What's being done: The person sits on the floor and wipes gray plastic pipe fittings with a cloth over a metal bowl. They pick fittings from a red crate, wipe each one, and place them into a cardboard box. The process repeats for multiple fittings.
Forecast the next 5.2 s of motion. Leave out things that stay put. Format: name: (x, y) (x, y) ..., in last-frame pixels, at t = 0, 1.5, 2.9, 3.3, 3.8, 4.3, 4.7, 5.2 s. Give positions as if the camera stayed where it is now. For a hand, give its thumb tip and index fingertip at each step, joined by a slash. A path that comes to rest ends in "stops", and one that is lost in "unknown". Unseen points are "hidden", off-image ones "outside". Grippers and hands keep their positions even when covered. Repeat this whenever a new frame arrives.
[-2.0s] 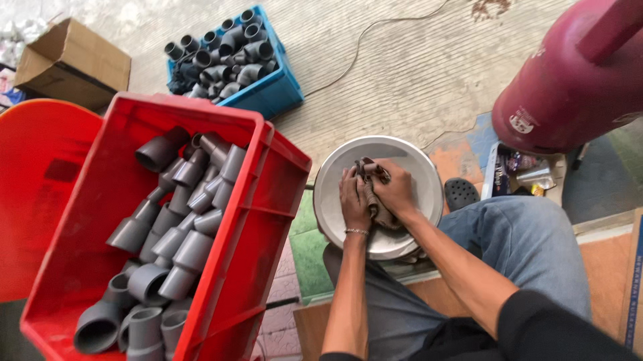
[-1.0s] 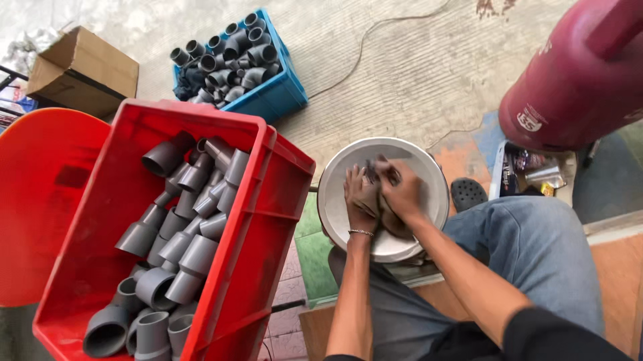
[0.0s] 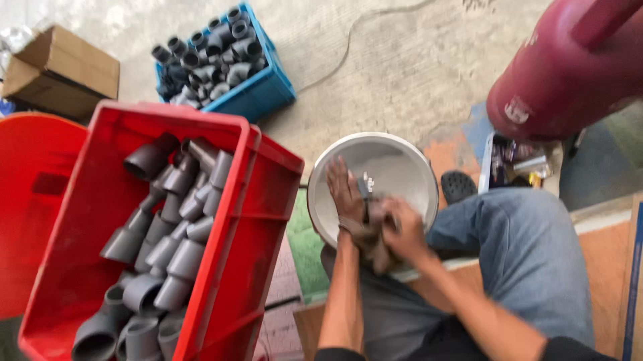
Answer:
brown wiping cloth: (374, 236) (384, 231) (398, 197) (376, 203) (379, 218) (367, 212) (376, 204) (388, 226)
gray plastic pipe fitting: (362, 191) (363, 189) (370, 188) (365, 192) (358, 197) (352, 202) (354, 198) (358, 193)
left hand: (350, 174)/(341, 156) (369, 178)/(348, 161) (383, 204)/(358, 185) (368, 196)/(360, 180) (364, 199)/(356, 196) (354, 213)/(350, 196) (357, 216)/(354, 197) (369, 192)/(360, 204)
right hand: (379, 217)/(380, 207) (378, 215)/(376, 197) (400, 176)/(407, 169) (354, 187)/(362, 176) (381, 219)/(364, 205) (374, 205)/(359, 190) (366, 183)/(366, 174) (387, 210)/(386, 190)

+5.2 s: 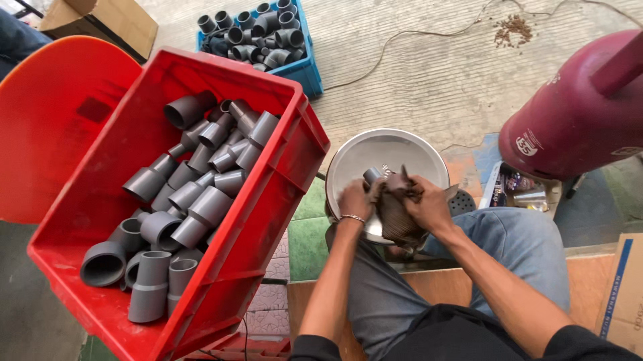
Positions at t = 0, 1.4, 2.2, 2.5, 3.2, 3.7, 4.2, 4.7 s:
brown wiping cloth: (400, 209) (407, 182) (402, 179) stops
gray plastic pipe fitting: (373, 179) (363, 185) (332, 191) (281, 164) (160, 175) (170, 183) (171, 191) (171, 191)
left hand: (385, 179)/(371, 191) (367, 198)/(356, 174) (334, 207)/(326, 190) (295, 179)/(284, 155) (177, 185)/(166, 165) (175, 195)/(171, 185) (267, 148)/(262, 135) (524, 181)/(521, 167)
right hand: (399, 197)/(402, 179) (389, 173)/(416, 128) (341, 206)/(327, 184) (297, 185)/(278, 165) (178, 176)/(164, 169) (183, 179)/(174, 177) (272, 142)/(265, 131) (536, 188)/(536, 178)

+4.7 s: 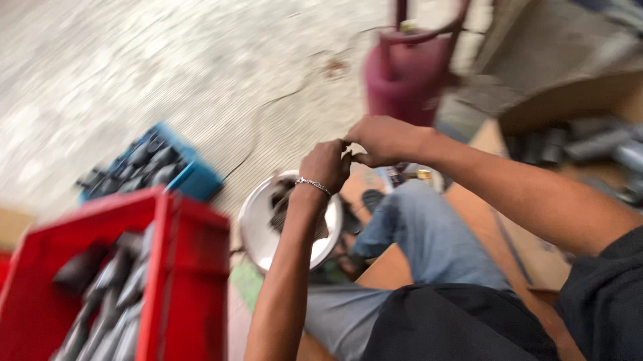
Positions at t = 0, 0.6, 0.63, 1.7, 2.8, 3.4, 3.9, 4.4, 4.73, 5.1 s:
brown wiping cloth: (286, 204) (286, 204) (286, 204) (286, 204) (302, 218) (291, 240) (308, 257) (294, 236) (300, 244) (286, 217)
gray plastic pipe fitting: hidden hidden hidden (480, 165) (280, 244) (275, 240) (271, 235) stops
left hand: (348, 156)/(345, 149) (549, 204)/(543, 192) (547, 206)/(543, 195) (471, 181)/(477, 156) (287, 240)/(278, 252) (271, 239)/(263, 232) (270, 231)/(262, 227) (272, 229)/(263, 225) (270, 227)/(265, 221) (274, 222)/(265, 224)
right hand: (353, 156)/(351, 150) (561, 201)/(554, 192) (557, 207)/(546, 196) (484, 175)/(477, 162) (311, 229)/(298, 217) (283, 233)/(281, 224) (301, 249)/(295, 241) (284, 226)/(279, 217) (294, 237)/(291, 228) (279, 217)/(271, 191)

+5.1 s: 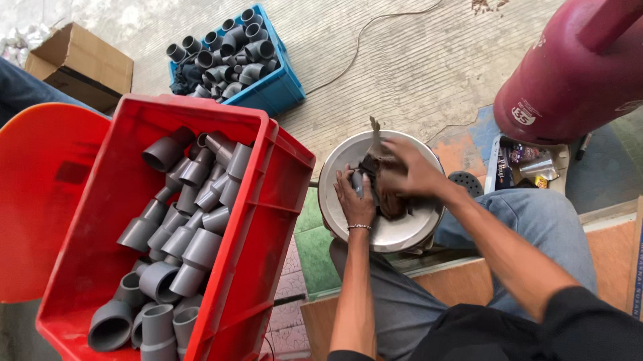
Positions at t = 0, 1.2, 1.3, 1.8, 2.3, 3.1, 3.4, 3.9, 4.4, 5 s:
brown wiping cloth: (387, 180) (401, 213) (398, 212) (392, 190) (406, 204) (388, 195) (383, 180) (390, 211) stops
gray plastic pipe fitting: (358, 183) (365, 180) (368, 178) (371, 185) (373, 192) (375, 196) (375, 197) (373, 191) (370, 184) hidden
left hand: (367, 177)/(355, 173) (358, 177)/(359, 169) (362, 178)/(363, 168) (369, 180)/(370, 169) (359, 169)/(358, 166) (366, 175)/(364, 175) (370, 174)/(364, 172) (360, 179)/(358, 170) (375, 174)/(369, 176) (364, 174)/(365, 170)
right hand: (381, 179)/(382, 144) (388, 214)/(394, 195) (383, 207)/(384, 185) (377, 174)/(376, 158) (401, 193)/(407, 173) (383, 184)/(387, 169) (372, 166)/(376, 140) (382, 198)/(390, 187) (384, 186)/(390, 172) (383, 191)/(386, 168)

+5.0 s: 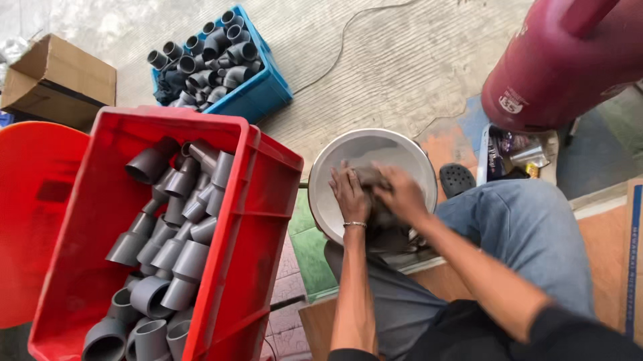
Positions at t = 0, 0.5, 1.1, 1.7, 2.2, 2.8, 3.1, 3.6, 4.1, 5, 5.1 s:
brown wiping cloth: (380, 206) (389, 211) (388, 215) (388, 218) (381, 218) (384, 212) (378, 180) (376, 201) (387, 190) (384, 205) (384, 206)
gray plastic pipe fitting: hidden hidden (362, 183) (368, 176) (363, 170) hidden hidden hidden hidden (364, 169) (364, 169)
left hand: (352, 173)/(353, 169) (357, 167)/(353, 162) (352, 173)/(351, 161) (360, 166)/(362, 164) (356, 163)/(360, 157) (362, 164)/(357, 155) (360, 175)/(355, 166) (352, 165)/(351, 160) (364, 177)/(360, 165) (364, 171)/(352, 151) (359, 166)/(354, 153)
right hand: (371, 189)/(374, 166) (383, 198)/(386, 171) (382, 199)/(383, 173) (386, 206)/(388, 183) (382, 203)/(387, 180) (384, 199)/(385, 175) (371, 161)/(374, 138) (378, 188)/(382, 168) (376, 162)/(379, 140) (382, 200)/(381, 180) (380, 177)/(382, 163)

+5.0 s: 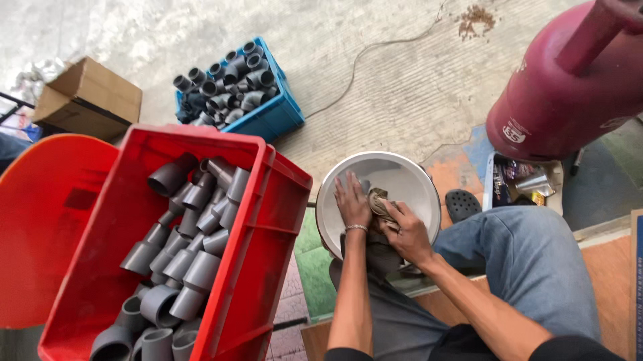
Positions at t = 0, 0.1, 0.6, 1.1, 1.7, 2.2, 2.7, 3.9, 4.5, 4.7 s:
brown wiping cloth: (381, 223) (381, 224) (398, 221) (381, 204) (387, 215) (390, 218) (383, 228) (390, 236) (392, 206) (392, 206)
gray plastic pipe fitting: (364, 190) (364, 190) (364, 192) (367, 202) (369, 202) (370, 206) hidden hidden (348, 221) (341, 227)
left hand: (364, 192)/(353, 173) (359, 186)/(354, 175) (378, 200)/(351, 185) (373, 220)/(361, 191) (368, 211)/(364, 199) (372, 217)/(367, 198) (363, 218)/(362, 197) (360, 222)/(358, 202) (346, 237)/(335, 214) (344, 237)/(336, 218)
right hand: (379, 218)/(378, 200) (378, 197)/(380, 185) (401, 201)/(409, 183) (363, 177)/(359, 167) (388, 198)/(377, 175) (374, 194)/(370, 183) (379, 206)/(367, 191) (386, 221)/(373, 203) (346, 206)/(349, 199) (351, 240)/(343, 224)

